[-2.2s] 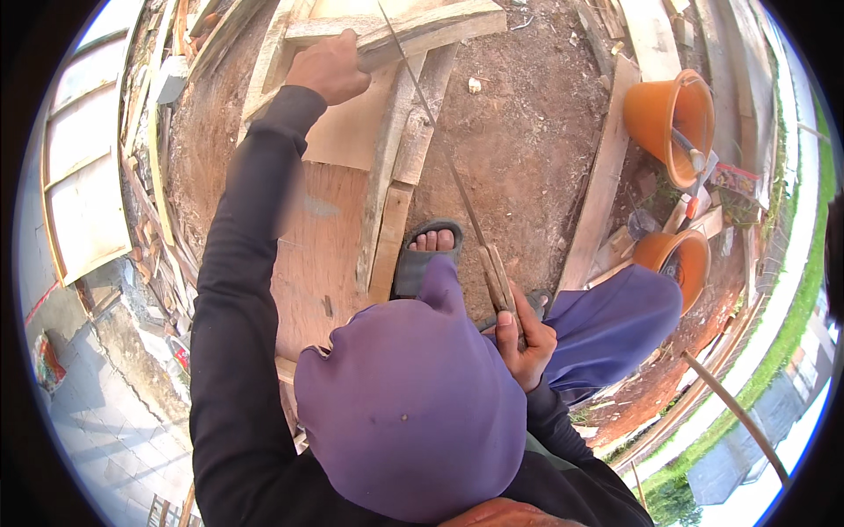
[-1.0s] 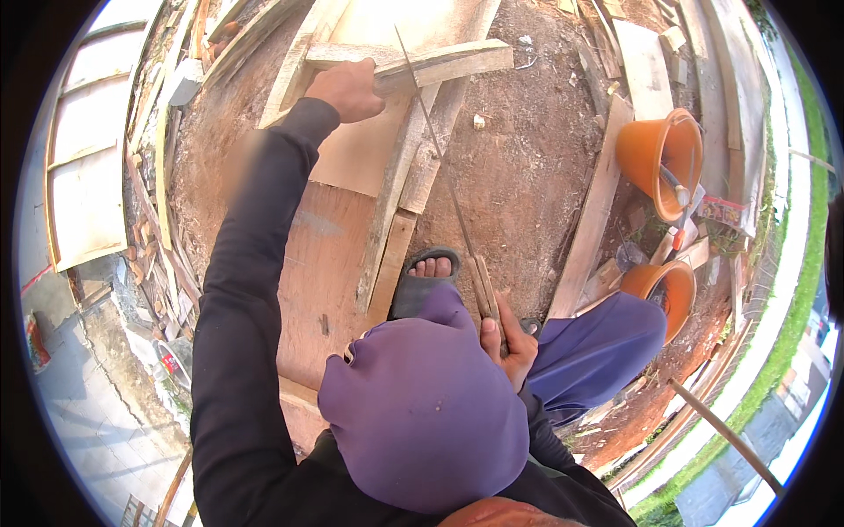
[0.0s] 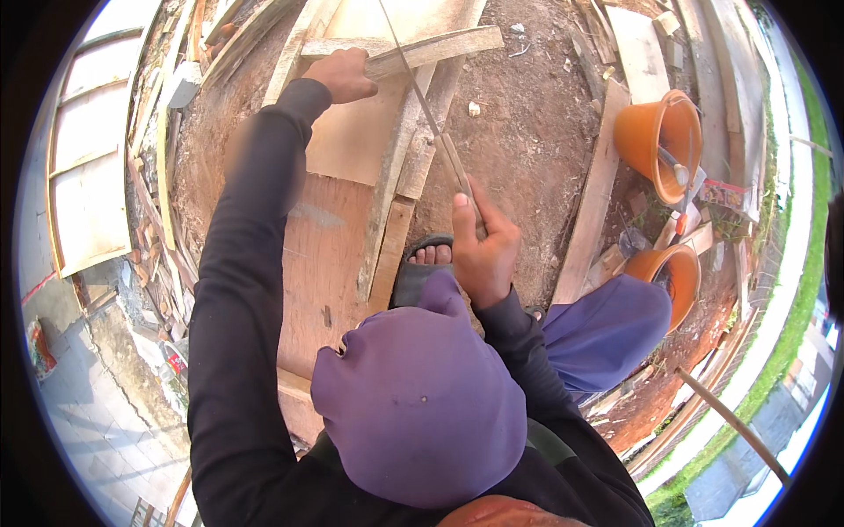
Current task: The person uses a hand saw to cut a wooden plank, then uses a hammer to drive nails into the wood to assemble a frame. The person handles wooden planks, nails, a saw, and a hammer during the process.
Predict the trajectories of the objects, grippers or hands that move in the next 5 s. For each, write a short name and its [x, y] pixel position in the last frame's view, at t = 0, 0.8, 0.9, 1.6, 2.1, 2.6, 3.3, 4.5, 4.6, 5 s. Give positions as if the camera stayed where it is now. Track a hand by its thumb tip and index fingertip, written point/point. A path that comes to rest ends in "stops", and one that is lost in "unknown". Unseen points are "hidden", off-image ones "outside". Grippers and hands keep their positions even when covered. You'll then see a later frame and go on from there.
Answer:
hand saw with wooden handle: [433, 121] [443, 157] [450, 163] [442, 186] [437, 174] [446, 157] [480, 195] [423, 100] [424, 102] [423, 89]
short wooden plank: [372, 67] [365, 68] [367, 79] [382, 88] [381, 80] [373, 64] [366, 64] stops
left hand: [365, 84]/[355, 62] [364, 87]/[361, 77] [366, 95]/[364, 85] [376, 100]/[360, 86] [377, 93]/[360, 80] [366, 77]/[354, 69] [363, 76]/[346, 67] [369, 84]/[348, 70] stops
right hand: [466, 227]/[476, 201] [483, 261]/[494, 225] [486, 274]/[496, 235] [470, 290]/[480, 255] [466, 273]/[481, 236] [470, 250]/[484, 214] [530, 304]/[538, 270] [463, 189]/[468, 166] [465, 201]/[471, 178] [451, 183]/[459, 158]

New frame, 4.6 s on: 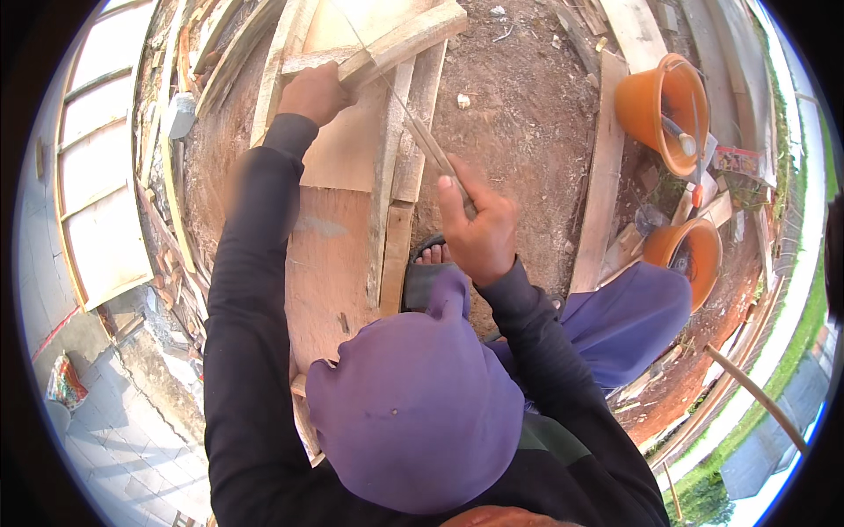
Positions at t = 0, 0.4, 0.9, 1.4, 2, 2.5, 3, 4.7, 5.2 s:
hand saw with wooden handle: [400, 103] [398, 89] [404, 100] [438, 163] [442, 174] [427, 155] [446, 179] [557, 111] [458, 171]
short wooden plank: [347, 75] [346, 70] [339, 73] [340, 73] [347, 72] [346, 72] [354, 102] [322, 108] [345, 110]
left hand: [350, 91]/[327, 81] [351, 86]/[327, 77] [342, 90]/[320, 79] [347, 90]/[323, 80] [350, 88]/[327, 78] [353, 88]/[328, 77] [374, 124]/[366, 106] [345, 124]/[299, 139] [377, 100]/[345, 95]
right hand: [455, 198]/[460, 173] [440, 181]/[447, 153] [442, 199]/[450, 169] [483, 268]/[495, 231] [483, 265]/[490, 232] [465, 253]/[476, 218] [496, 298]/[508, 259] [587, 288]/[593, 243] [518, 289]/[524, 257]

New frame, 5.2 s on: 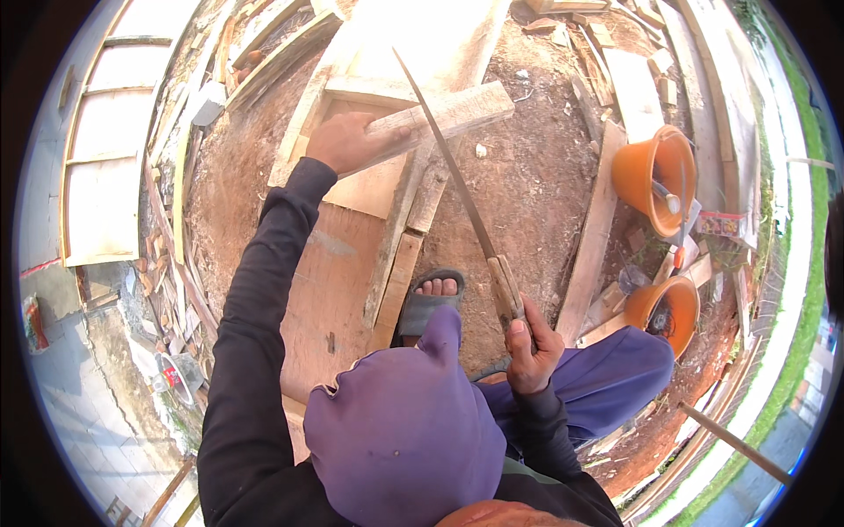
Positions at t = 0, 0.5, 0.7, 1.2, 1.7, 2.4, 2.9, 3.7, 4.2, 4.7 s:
hand saw with wooden handle: [471, 211] [474, 198] [474, 196] [469, 194] [478, 217] [475, 206] [481, 198] [600, 198] [616, 207] [647, 218]
short wooden plank: [376, 140] [405, 139] [404, 140] [404, 140] [403, 141] [407, 144] [403, 141] [414, 122] [423, 116] [462, 121]
left hand: [409, 136]/[377, 127] [442, 133]/[396, 126] [438, 131]/[393, 130] [436, 130]/[391, 130] [435, 130]/[385, 136] [439, 133]/[390, 142] [424, 124]/[393, 137] [438, 107]/[400, 120] [438, 95]/[413, 118] [498, 110]/[445, 125]
right hand: [513, 323]/[520, 295] [506, 303]/[512, 278] [506, 298]/[514, 272] [501, 291]/[508, 266] [507, 309]/[516, 280] [503, 295]/[512, 269] [523, 297]/[528, 270] [603, 334]/[610, 296] [613, 338]/[621, 300] [631, 344]/[634, 306]

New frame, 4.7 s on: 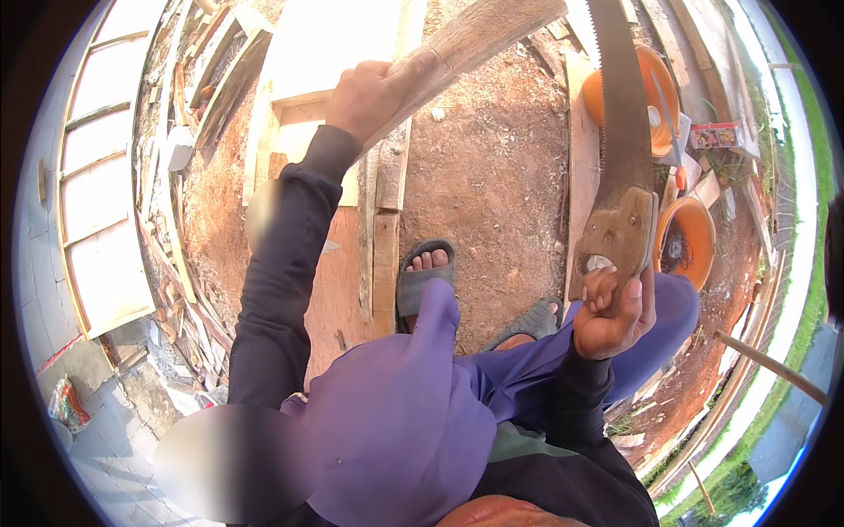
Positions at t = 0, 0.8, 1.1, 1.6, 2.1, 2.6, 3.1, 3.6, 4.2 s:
hand saw with wooden handle: [626, 138] [709, 181] [657, 166] [497, 185] [548, 143] [553, 126] stops
short wooden plank: [402, 90] [425, 74] [431, 101] [399, 151] [406, 193] [422, 149] [466, 200] [438, 192] [373, 164]
left hand: [432, 67]/[389, 98] [437, 14]/[462, 59] [450, 67]/[429, 80] [430, 149]/[410, 113] [422, 170]/[419, 154] [435, 149]/[423, 115] [476, 215]/[498, 177] [431, 207]/[461, 181] [372, 178]/[394, 144]
right hand: [637, 281]/[633, 238] [696, 301]/[689, 260] [660, 286]/[659, 246] [548, 296]/[559, 258] [544, 216]/[565, 192] [504, 206]/[522, 184] [548, 185]/[527, 170] [544, 195]/[552, 174] [714, 195]/[718, 191]

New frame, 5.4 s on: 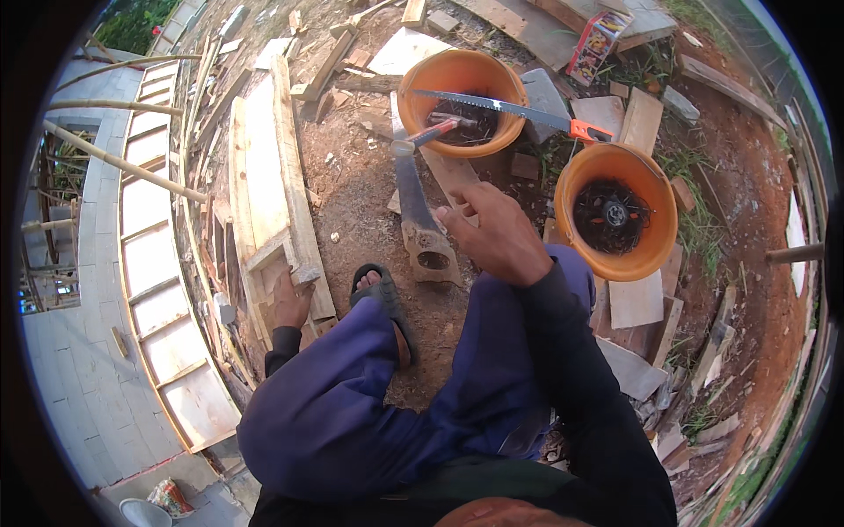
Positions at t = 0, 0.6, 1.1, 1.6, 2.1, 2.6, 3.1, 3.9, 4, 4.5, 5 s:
short wooden plank: [293, 283] [278, 253] [283, 249] stops
pruning saw with orange handle: [530, 115] [530, 115] [530, 115] [530, 115] [530, 115] [487, 120] [490, 118] [528, 96] stops
bunch of nails: hidden hidden hidden hidden [445, 79] [484, 120] hidden hidden hidden hidden hidden
left hand: [308, 289]/[290, 270] [297, 256]/[282, 239] [303, 252]/[287, 235] [304, 268]/[290, 246] [302, 261]/[287, 244] [303, 258]/[288, 241] stops
right hand: [444, 214]/[455, 193] [488, 139]/[488, 126] [463, 100]/[461, 98] [440, 107]/[441, 104] [448, 85]/[446, 80] [478, 123]/[482, 116] [486, 120]/[485, 103] [477, 142]/[481, 142] stops

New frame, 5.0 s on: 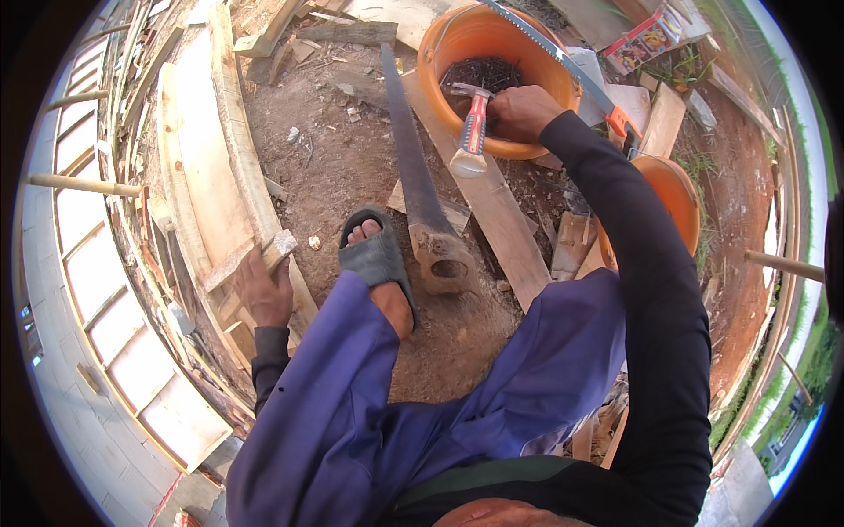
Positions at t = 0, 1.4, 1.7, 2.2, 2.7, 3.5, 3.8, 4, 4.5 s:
short wooden plank: [255, 263] [227, 284] [210, 271] [145, 239] [125, 185] [194, 43] [197, 44] [196, 45] [208, 46]
claw hammer with red handle: [473, 128] [538, 163] [514, 202] [285, 17] [252, 13] outside outside outside outside
left hand: [284, 260]/[257, 245] [231, 296]/[224, 283] [210, 283]/[205, 274] [144, 249]/[142, 244] [126, 193]/[124, 188] [201, 44]/[207, 31] [205, 49]/[213, 30] [206, 48]/[212, 30] [216, 37]/[215, 28]
right hand: [500, 118]/[506, 117] [551, 178]/[546, 205] [527, 255]/[541, 257] [319, 36]/[321, 70] [260, 36]/[256, 66] outside [266, 3]/[275, 2] outside [233, 19]/[227, 13]

